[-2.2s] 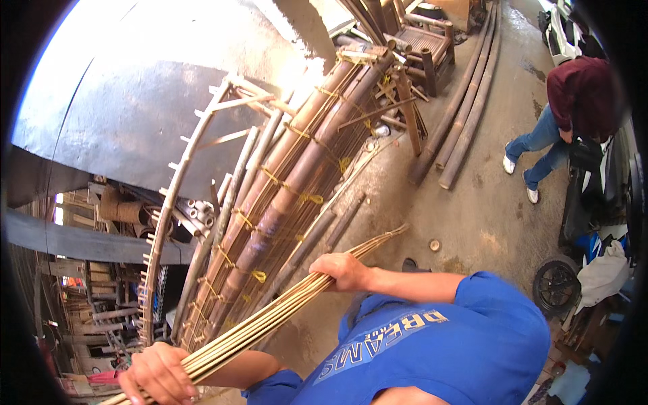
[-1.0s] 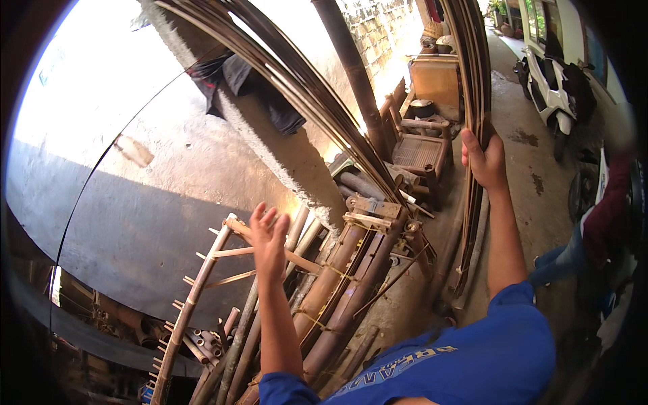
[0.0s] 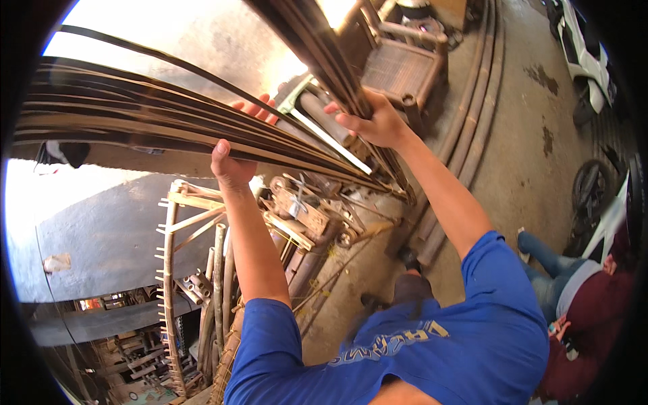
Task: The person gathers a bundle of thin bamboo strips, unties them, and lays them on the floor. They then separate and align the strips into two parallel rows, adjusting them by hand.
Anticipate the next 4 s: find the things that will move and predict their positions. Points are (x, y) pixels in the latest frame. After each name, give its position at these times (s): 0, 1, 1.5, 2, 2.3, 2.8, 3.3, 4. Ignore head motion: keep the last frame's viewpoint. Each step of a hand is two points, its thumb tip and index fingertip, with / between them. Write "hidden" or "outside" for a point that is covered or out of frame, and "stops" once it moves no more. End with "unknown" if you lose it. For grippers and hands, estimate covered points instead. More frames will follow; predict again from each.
bundle of thin bamboo strips: (322, 56) (419, 85) (399, 49) (150, 78) (119, 117) (160, 121) (186, 348) hidden
bundle of thin bamboo strips: (202, 124) (222, 211) (203, 268) hidden hidden outside outside outside
pale binding tie: hidden hidden hidden hidden hidden hidden outside (279, 397)
left hand: (222, 144)/(243, 98) (217, 200)/(206, 194) (229, 283)/(221, 250) outside outside outside outside outside
right hand: (336, 119)/(334, 108) (388, 117)/(399, 114) (382, 84)/(389, 81) (274, 154)/(279, 144) (261, 178)/(268, 160) (269, 167)/(278, 135) (264, 374)/(252, 365) outside

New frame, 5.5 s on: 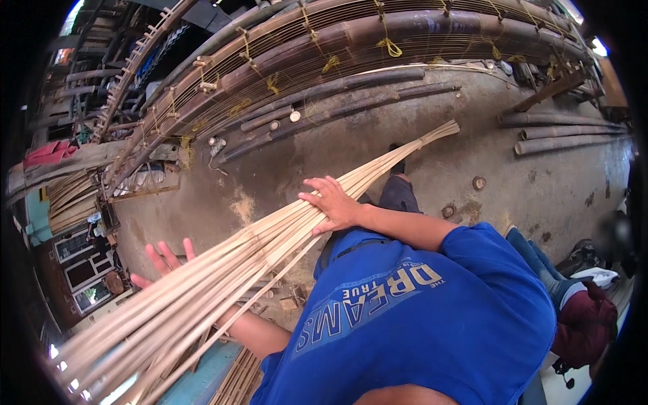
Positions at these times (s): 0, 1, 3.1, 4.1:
bundle of thin bamboo strips: (265, 243) (227, 271) (297, 262) (281, 221)
pale binding tie: (423, 140) (404, 193) (435, 182) (407, 154)
left hand: (151, 303)/(133, 271) (153, 313)/(140, 257) (139, 357)/(126, 353) (138, 321)/(132, 299)
right hand: (314, 234)/(301, 195) (281, 251)/(281, 244) (283, 293)/(267, 278) (292, 229)/(283, 207)

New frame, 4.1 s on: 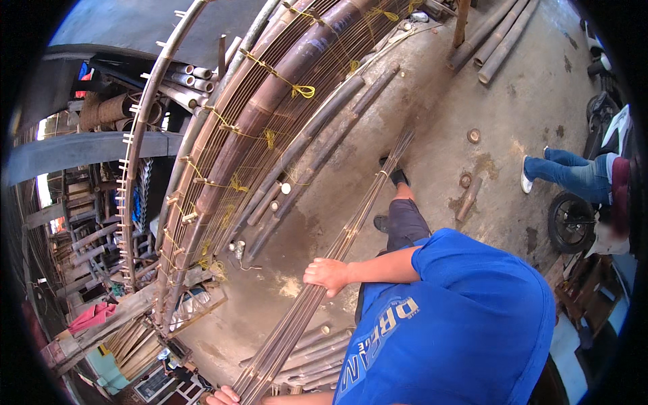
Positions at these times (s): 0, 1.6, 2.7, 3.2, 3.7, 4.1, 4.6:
bundle of thin bamboo strips: (309, 299) (417, 130) (358, 209) (344, 219) (316, 238) (297, 285) (291, 284)
pale binding tie: (383, 174) hidden (344, 187) (332, 185) (312, 194) (324, 207) (325, 215)
left hand: outside (407, 114)/(412, 125) (378, 209)/(362, 200) (426, 146)/(394, 105) (378, 196)/(359, 175) (336, 283)/(329, 270) (320, 279)/(313, 270)
right hand: (329, 295)/(310, 282) (466, 69)/(445, 55) (406, 146)/(394, 139) (359, 217)/(357, 213) (397, 110)/(361, 90) (357, 247)/(352, 238) (331, 250)/(326, 243)

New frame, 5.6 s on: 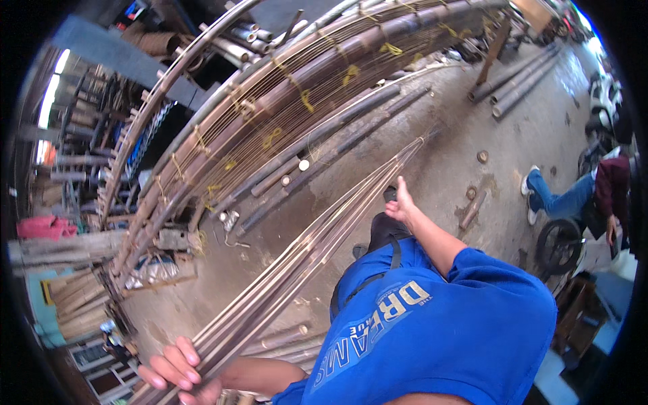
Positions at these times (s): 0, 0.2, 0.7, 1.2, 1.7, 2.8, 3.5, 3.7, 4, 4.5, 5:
bundle of thin bamboo strips: (289, 268) (328, 250) (392, 224) (369, 195) (379, 165) (339, 184) (270, 235) (229, 179) (234, 145) (214, 77) (221, 60)
pale binding tie: (420, 141) (458, 129) (484, 126) (480, 93) (449, 104) (363, 158) (269, 236) (220, 258) (216, 251) (184, 221) (213, 172)
left hand: (190, 402)/(160, 380) outside unknown
right hand: (402, 172)/(395, 186) (404, 154)/(378, 161) (434, 158)/(419, 160) (444, 125)/(428, 125) (357, 171)/(358, 166) (382, 180)/(390, 160) (289, 262)/(287, 223) (252, 274)/(238, 252) (253, 249)/(241, 235) (207, 211)/(195, 156) (259, 238)/(243, 233)

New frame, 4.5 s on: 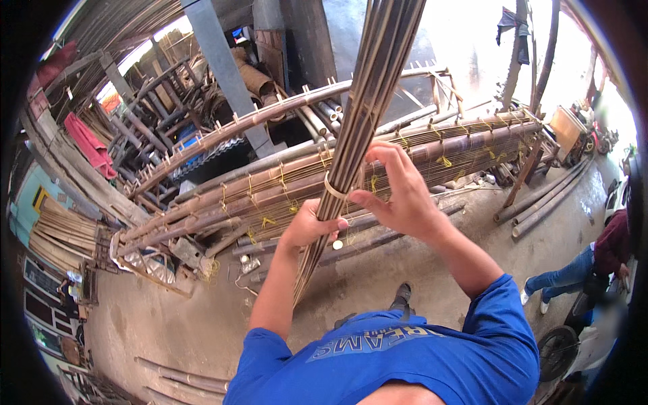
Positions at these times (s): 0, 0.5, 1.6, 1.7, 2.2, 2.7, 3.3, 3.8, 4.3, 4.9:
bundle of thin bamboo strips: (356, 132) (363, 125) (383, 134) (388, 134) (397, 142) (384, 175) (392, 249) (324, 227) (317, 251) (383, 234)
pale binding tie: (336, 189) (342, 183) (368, 201) (368, 203) (412, 172) (379, 228) hidden hidden hidden hidden
left hand: (346, 224)/(336, 223) (350, 210)/(347, 198) (368, 217)/(363, 210) (371, 221)/(366, 214) (376, 222)/(368, 217) (382, 216)/(370, 209) (400, 272)/(392, 257) (355, 238)/(341, 219) (169, 135)/(181, 147) (226, 182)/(192, 156)
right hand: (357, 190)/(372, 158) (349, 238)/(343, 229) (386, 225)/(384, 237) (402, 213)/(401, 222) (449, 185)/(442, 194) (413, 242)/(414, 241) (433, 242)/(432, 244) (342, 265)/(337, 255) (336, 281)/(339, 265) (368, 245)/(367, 232)

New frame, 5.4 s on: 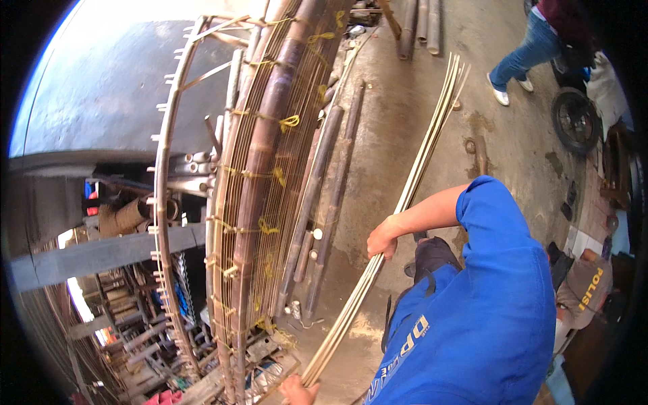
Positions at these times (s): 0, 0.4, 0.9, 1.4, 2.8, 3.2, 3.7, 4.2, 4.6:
bundle of thin bamboo strips: (383, 253) (421, 212) (406, 231) (403, 207) (365, 294) (360, 320) (369, 309) (380, 299) (388, 287)
short thick bamboo tube: (482, 157) (482, 157) (482, 157) (482, 157) (394, 275) (393, 284) (383, 327) hidden hidden
left hand: (318, 382)/(301, 379) (382, 340)/(379, 341) (383, 318)/(380, 318) (374, 318)/(370, 321) (351, 297)/(362, 300) (356, 339)/(356, 338) (367, 326)/(367, 326) (375, 314)/(373, 309) (381, 305)/(382, 302)
right hand: (390, 261)/(382, 257) (427, 223)/(427, 221) (416, 232)/(416, 217) (469, 203)/(478, 195) (391, 284)/(379, 278) (393, 293)/(388, 284) (380, 339)/(392, 333) (382, 329)/(382, 323) (376, 320)/(385, 317)

